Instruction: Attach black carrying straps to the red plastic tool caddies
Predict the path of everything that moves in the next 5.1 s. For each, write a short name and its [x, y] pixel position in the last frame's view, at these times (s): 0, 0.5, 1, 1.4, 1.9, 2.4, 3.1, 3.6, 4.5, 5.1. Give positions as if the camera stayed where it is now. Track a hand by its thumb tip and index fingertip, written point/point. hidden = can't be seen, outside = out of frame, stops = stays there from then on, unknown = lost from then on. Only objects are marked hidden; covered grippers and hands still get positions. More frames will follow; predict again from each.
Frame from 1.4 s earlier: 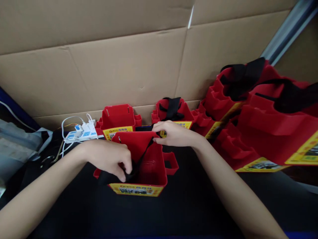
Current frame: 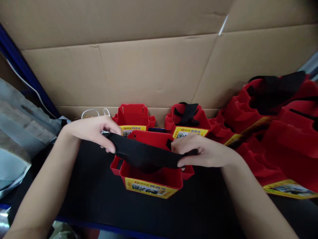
red plastic tool caddy with yellow label: [152, 169] [152, 169] [146, 167] [149, 168] [152, 168] [151, 172] [151, 174] [147, 176] [145, 178] [141, 180]
black carrying strap with metal rings: [144, 155] [151, 145] [143, 168] [132, 160] [136, 136] [139, 140] [140, 143] [168, 122] [163, 122] [189, 113]
left hand: [114, 149]/[116, 146] [146, 138]/[150, 140] [135, 132]/[127, 141] [129, 142]/[126, 148] [128, 139]/[122, 142] [132, 141]/[127, 144] [140, 130]/[146, 134] [134, 135]/[134, 137] [134, 138]/[132, 139] [131, 140]/[131, 141]
right hand: [177, 165]/[184, 168] [138, 149]/[135, 148] [145, 149]/[137, 154] [141, 153]/[130, 150] [158, 139]/[151, 134] [154, 135]/[147, 135] [152, 137]/[150, 141] [194, 119]/[196, 114] [179, 113]/[176, 110] [217, 99]/[215, 94]

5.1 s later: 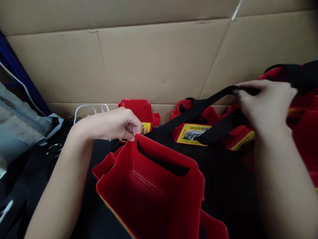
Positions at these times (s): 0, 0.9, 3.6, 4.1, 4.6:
red plastic tool caddy with yellow label: [152, 191] [159, 196] [159, 196] [163, 194] [160, 189]
black carrying strap with metal rings: [199, 108] [158, 107] [167, 166] [162, 154] [161, 155]
left hand: [135, 137]/[135, 139] [126, 111]/[122, 119] [167, 133]/[168, 141] [161, 149]/[152, 151] [164, 122]/[157, 126]
right hand: [236, 88]/[230, 83] [197, 103]/[185, 96] unknown

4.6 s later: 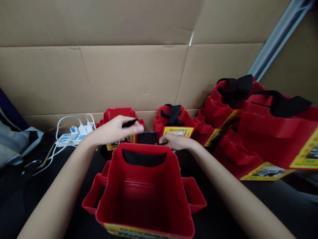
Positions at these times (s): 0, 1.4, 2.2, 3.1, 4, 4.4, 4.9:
black carrying strap with metal rings: [144, 158] [143, 127] [141, 131] [144, 133] stops
left hand: [142, 128]/[138, 132] [141, 124]/[140, 124] [139, 122]/[138, 122] [145, 133]/[144, 130] [146, 135]/[144, 138] [144, 133]/[142, 135] [144, 134]/[141, 136]
right hand: [158, 144]/[162, 145] [148, 127]/[141, 116] [146, 124]/[143, 124] [146, 129]/[147, 133] [145, 126]/[144, 129] [145, 125]/[145, 127] [146, 132]/[146, 127]

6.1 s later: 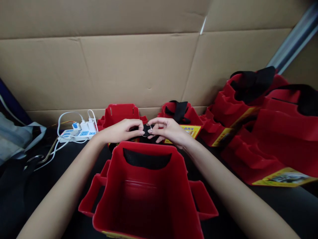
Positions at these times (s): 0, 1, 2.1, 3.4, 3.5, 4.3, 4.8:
black carrying strap with metal rings: [147, 133] [155, 130] [145, 133] [144, 123] [144, 123] [145, 121] [143, 124]
left hand: [145, 132]/[141, 134] [145, 132]/[138, 136] [147, 137]/[146, 127] [148, 119]/[143, 114] [147, 120]/[143, 114] [140, 120]/[141, 112] [137, 119]/[133, 113]
right hand: [149, 131]/[148, 124] [166, 110]/[168, 102] [146, 133]/[147, 123] [153, 125]/[147, 118] [154, 124]/[148, 116] [153, 129]/[151, 116] [148, 137]/[148, 133]

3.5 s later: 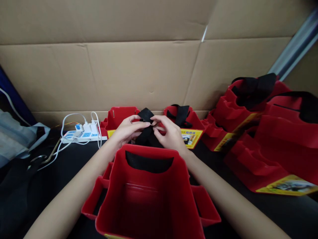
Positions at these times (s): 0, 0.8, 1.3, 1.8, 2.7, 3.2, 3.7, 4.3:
black carrying strap with metal rings: [146, 126] [147, 124] [145, 127] [148, 128] [150, 128] [155, 128] stops
left hand: [150, 124]/[145, 118] [142, 123]/[143, 115] [139, 122]/[136, 116] [144, 125]/[144, 117] [148, 127]/[147, 117] [158, 137]/[157, 134] [153, 133]/[149, 125] [153, 127]/[149, 126]
right hand: [156, 128]/[151, 119] [155, 132]/[153, 119] [150, 140]/[150, 136] [150, 134]/[151, 135] [153, 134]/[155, 138] [159, 118]/[157, 120] [161, 117]/[160, 122] [161, 117]/[160, 121]

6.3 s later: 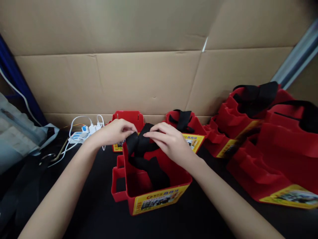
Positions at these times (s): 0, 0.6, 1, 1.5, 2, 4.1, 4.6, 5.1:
red plastic tool caddy with yellow label: [155, 176] [150, 178] [151, 178] [155, 170] [156, 170] [189, 111] [194, 114] [194, 115]
black carrying strap with metal rings: [143, 149] [140, 157] [139, 158] [145, 152] [146, 153] [190, 96] stops
left hand: [131, 134]/[138, 137] [129, 141]/[135, 139] [132, 139]/[128, 137] [139, 137]/[135, 133] [133, 129]/[130, 130] [134, 131]/[133, 127] unknown
right hand: [152, 138]/[143, 136] [157, 168]/[148, 177] [159, 148]/[148, 152] [158, 138]/[149, 131] [159, 137]/[150, 130] [197, 117]/[191, 116] [193, 141]/[189, 124] [187, 149]/[186, 133]

